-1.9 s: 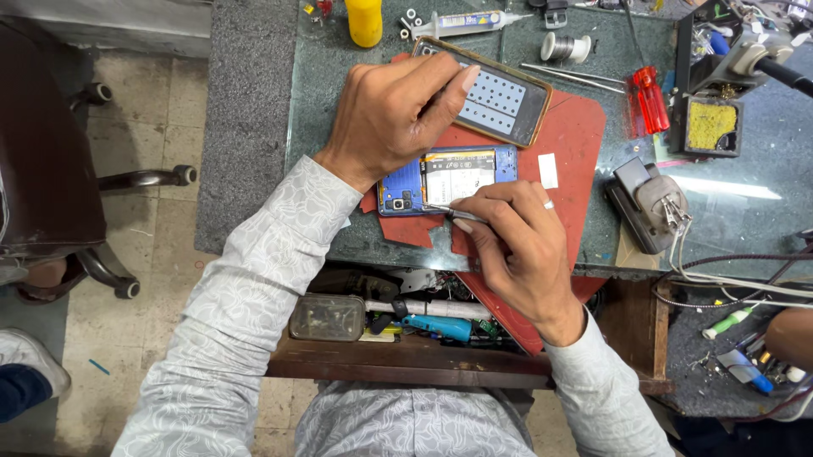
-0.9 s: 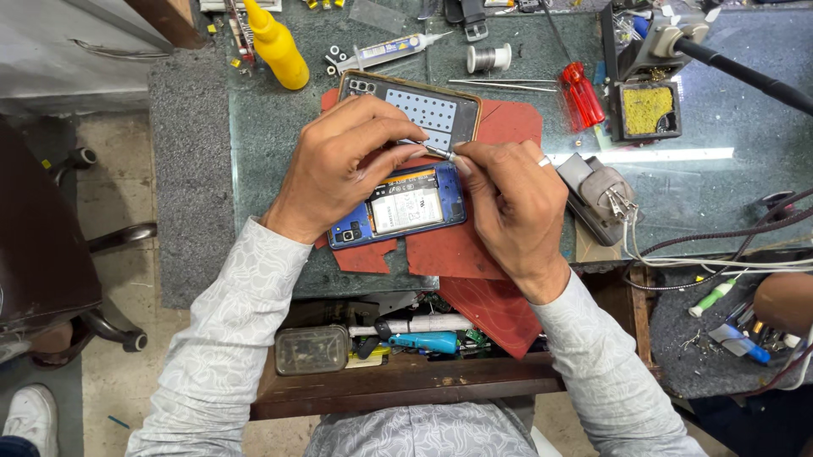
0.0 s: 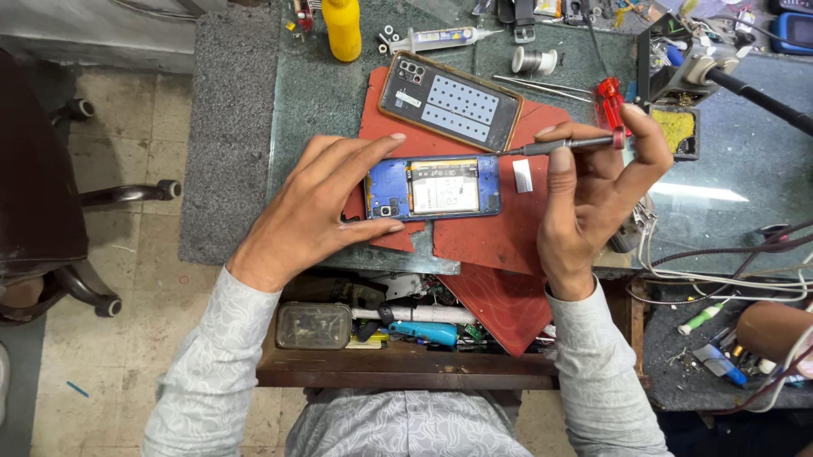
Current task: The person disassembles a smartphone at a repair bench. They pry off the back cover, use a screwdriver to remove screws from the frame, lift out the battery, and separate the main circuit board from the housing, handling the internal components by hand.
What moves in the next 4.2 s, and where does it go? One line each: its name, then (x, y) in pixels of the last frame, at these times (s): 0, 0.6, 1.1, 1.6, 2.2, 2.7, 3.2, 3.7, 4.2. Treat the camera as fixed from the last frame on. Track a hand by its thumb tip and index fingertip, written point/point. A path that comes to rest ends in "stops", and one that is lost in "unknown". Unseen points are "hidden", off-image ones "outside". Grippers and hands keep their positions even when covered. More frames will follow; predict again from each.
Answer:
grey precision screwdriver with pink cap: (559, 146) (460, 159) (434, 163) (422, 164) (426, 167) (431, 155) (434, 163) (426, 164) (428, 156)
opened blue smartphone with exposed battery: (432, 188) (466, 188) (462, 189) (463, 191) (460, 192) (462, 190) (468, 191) (461, 191) (459, 190)
left hand: (394, 235)/(399, 135) (426, 232)/(436, 127) (426, 227)/(430, 126) (426, 228)/(424, 155) (424, 228)/(434, 159) (424, 232)/(434, 157) (430, 229)/(432, 146) (424, 231)/(429, 142) (422, 229)/(429, 139)
right hand: (557, 148)/(617, 124) (474, 159)/(492, 119) (444, 169)/(442, 125) (436, 182)/(412, 138) (447, 164)/(410, 118) (454, 171)/(434, 113) (428, 176)/(421, 126) (446, 162)/(416, 111) (456, 176)/(428, 119)

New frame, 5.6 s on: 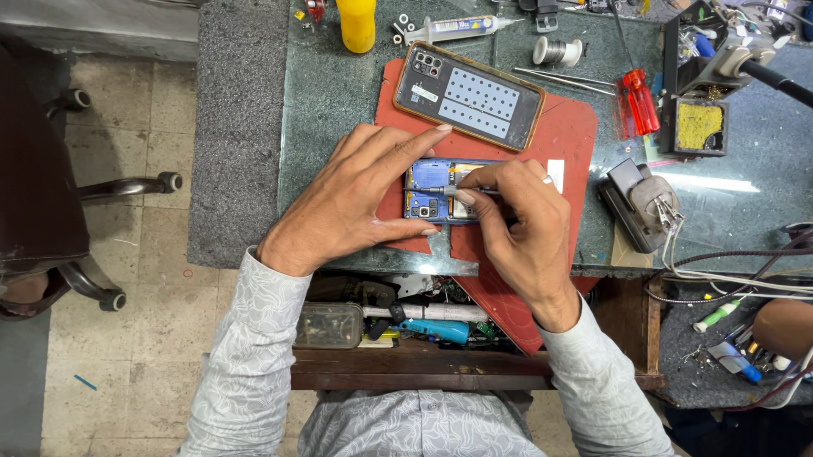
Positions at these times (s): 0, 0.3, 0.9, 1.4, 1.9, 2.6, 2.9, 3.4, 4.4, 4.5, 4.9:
grey precision screwdriver with pink cap: (457, 192) (457, 187) (477, 179) (466, 179) (465, 179) (493, 176) (489, 171) (441, 162) (425, 161) (431, 164) (440, 170)
left hand: (430, 238)/(443, 126) (432, 240)/(443, 128) (427, 203)/(430, 145) (430, 181)/(424, 164) (423, 170)/(418, 159) (437, 105)/(438, 91) (393, 129)/(390, 121) (393, 158)/(403, 137) (401, 171)/(405, 145) stops
right hand: (463, 192)/(468, 187) (467, 186)/(469, 182) (481, 183)/(483, 175) (482, 187)/(479, 178) (484, 192)/(475, 177) (491, 186)/(508, 164) (498, 175)/(528, 139) (453, 165)/(438, 117) (443, 174)/(417, 121) (430, 166)/(416, 121) (460, 162)/(449, 130)

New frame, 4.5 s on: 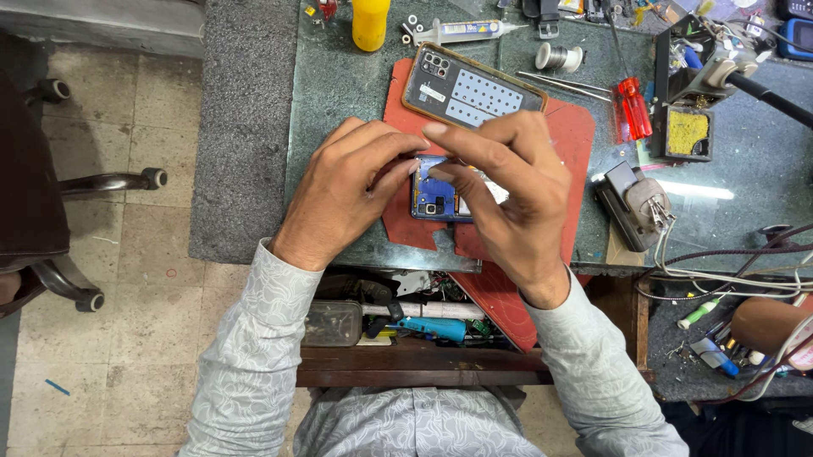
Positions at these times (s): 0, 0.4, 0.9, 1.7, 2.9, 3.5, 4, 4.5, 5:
grey precision screwdriver with pink cap: (447, 163) (457, 168) (438, 179) (432, 178) (438, 171) (450, 172) (461, 173) (439, 198) (439, 198)
right hand: (444, 164)/(437, 119) (475, 162)/(468, 130) (456, 172)/(446, 140) (442, 179)/(422, 149) (471, 189)/(438, 132) (445, 183)/(423, 146) (468, 177)/(476, 120) (446, 202)/(439, 159) (436, 203)/(437, 167)

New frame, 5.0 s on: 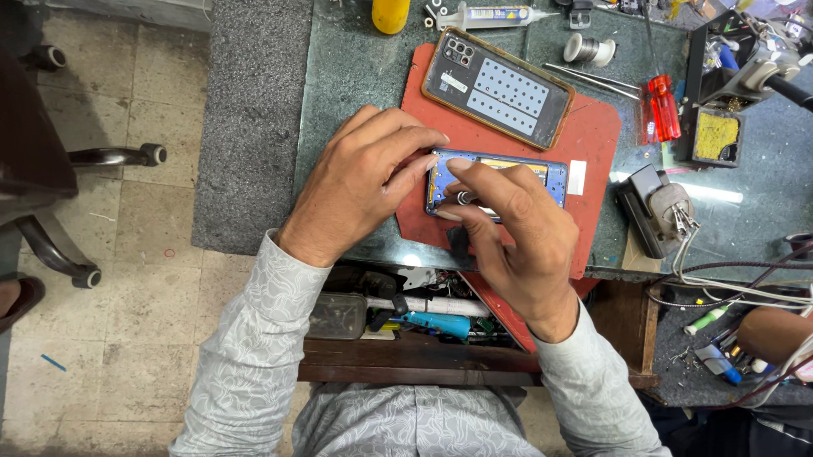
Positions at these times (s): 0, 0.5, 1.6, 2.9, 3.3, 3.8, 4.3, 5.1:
grey precision screwdriver with pink cap: (462, 198) (450, 207) (449, 198) (578, 180) (567, 186) (562, 187) (555, 191) (509, 148)
left hand: (429, 162)/(434, 140) (429, 164)/(436, 139) (425, 165)/(435, 140) (422, 220)/(420, 203) (430, 227)/(426, 208) (427, 220)/(423, 199) (493, 111)/(487, 98) (424, 179)/(443, 132)
right hand: (456, 203)/(464, 165) (450, 222)/(440, 187) (447, 209)/(440, 166) (602, 170)/(640, 137) (595, 176)/(623, 142) (582, 179)/(606, 143) (573, 181)/(600, 159) (530, 150)/(543, 125)

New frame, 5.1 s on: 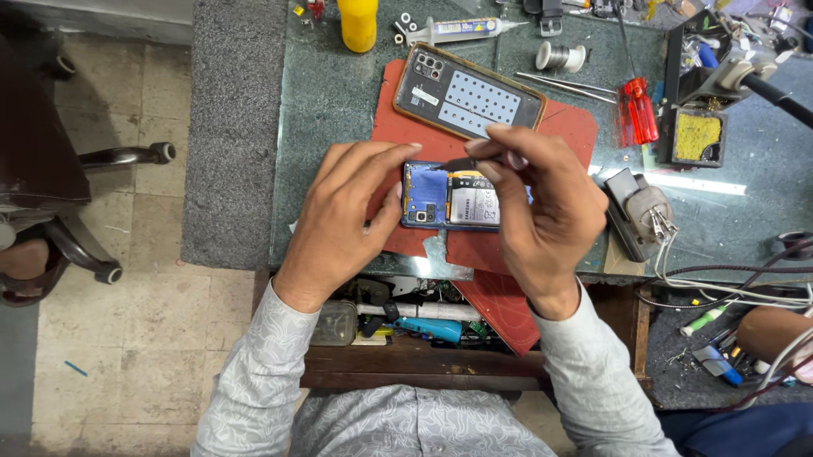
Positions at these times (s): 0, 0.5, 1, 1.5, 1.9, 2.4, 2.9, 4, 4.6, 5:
grey precision screwdriver with pink cap: (473, 161) (439, 148) (414, 148) (419, 143) (415, 140) (423, 153) (419, 145) (540, 186) (525, 184) (519, 183)
left hand: (397, 193)/(411, 147) (393, 190)/(408, 151) (389, 191)/(403, 146) (383, 182)/(400, 143) (384, 181)/(399, 146) (386, 184)/(401, 147) (390, 183)/(401, 149) (405, 165)/(395, 154) (407, 182)/(398, 149) (414, 184)/(408, 149)
right hand: (494, 162)/(501, 139) (455, 139)/(452, 114) (430, 147)/(398, 110) (446, 146)/(409, 97) (442, 145)/(410, 93) (420, 154)/(399, 115) (432, 150)/(408, 100) (540, 185)/(589, 146) (526, 184)/(569, 148) (522, 184)/(563, 146)

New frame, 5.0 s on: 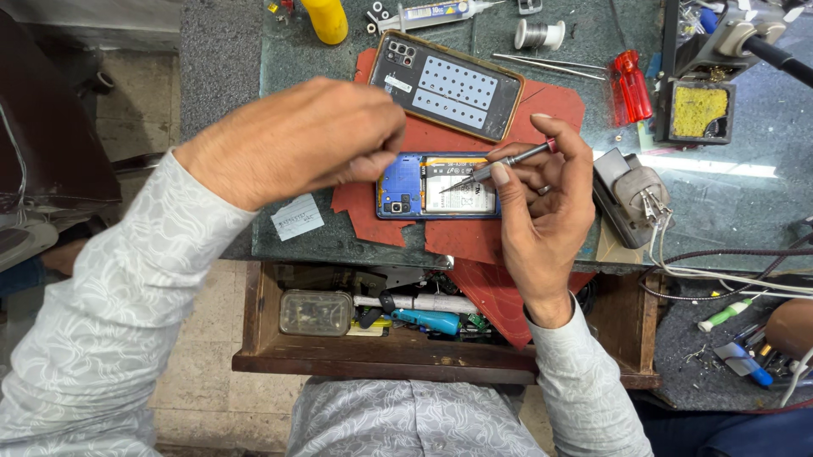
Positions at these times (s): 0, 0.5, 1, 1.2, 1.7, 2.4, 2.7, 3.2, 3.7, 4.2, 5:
grey precision screwdriver with pink cap: (498, 166) (502, 166) (516, 176) (484, 184) (420, 190) (424, 180) (426, 176) (429, 168) (432, 177) (437, 189) (435, 190)
opened blue smartphone with exposed battery: (446, 187) (446, 187) (446, 187) (446, 187) (443, 182) (413, 195) (411, 188) (446, 184) stops
left hand: (384, 171)/(376, 135) (418, 91)/(417, 73) (379, 128)/(382, 107) (375, 194)/(369, 155) (385, 228)/(377, 165) (385, 228)/(367, 165) (386, 229)/(371, 164) (384, 226)/(370, 156) (389, 227)/(374, 151) stops
right hand: (501, 168)/(541, 126) (502, 168)/(546, 122) (499, 177)/(540, 163) (474, 191)/(485, 177) (455, 205)/(415, 184) (409, 187)/(389, 150) (412, 213)/(371, 172) (459, 168)/(431, 149) (440, 186)/(428, 166) (452, 197)/(433, 180) (437, 196)/(431, 184)

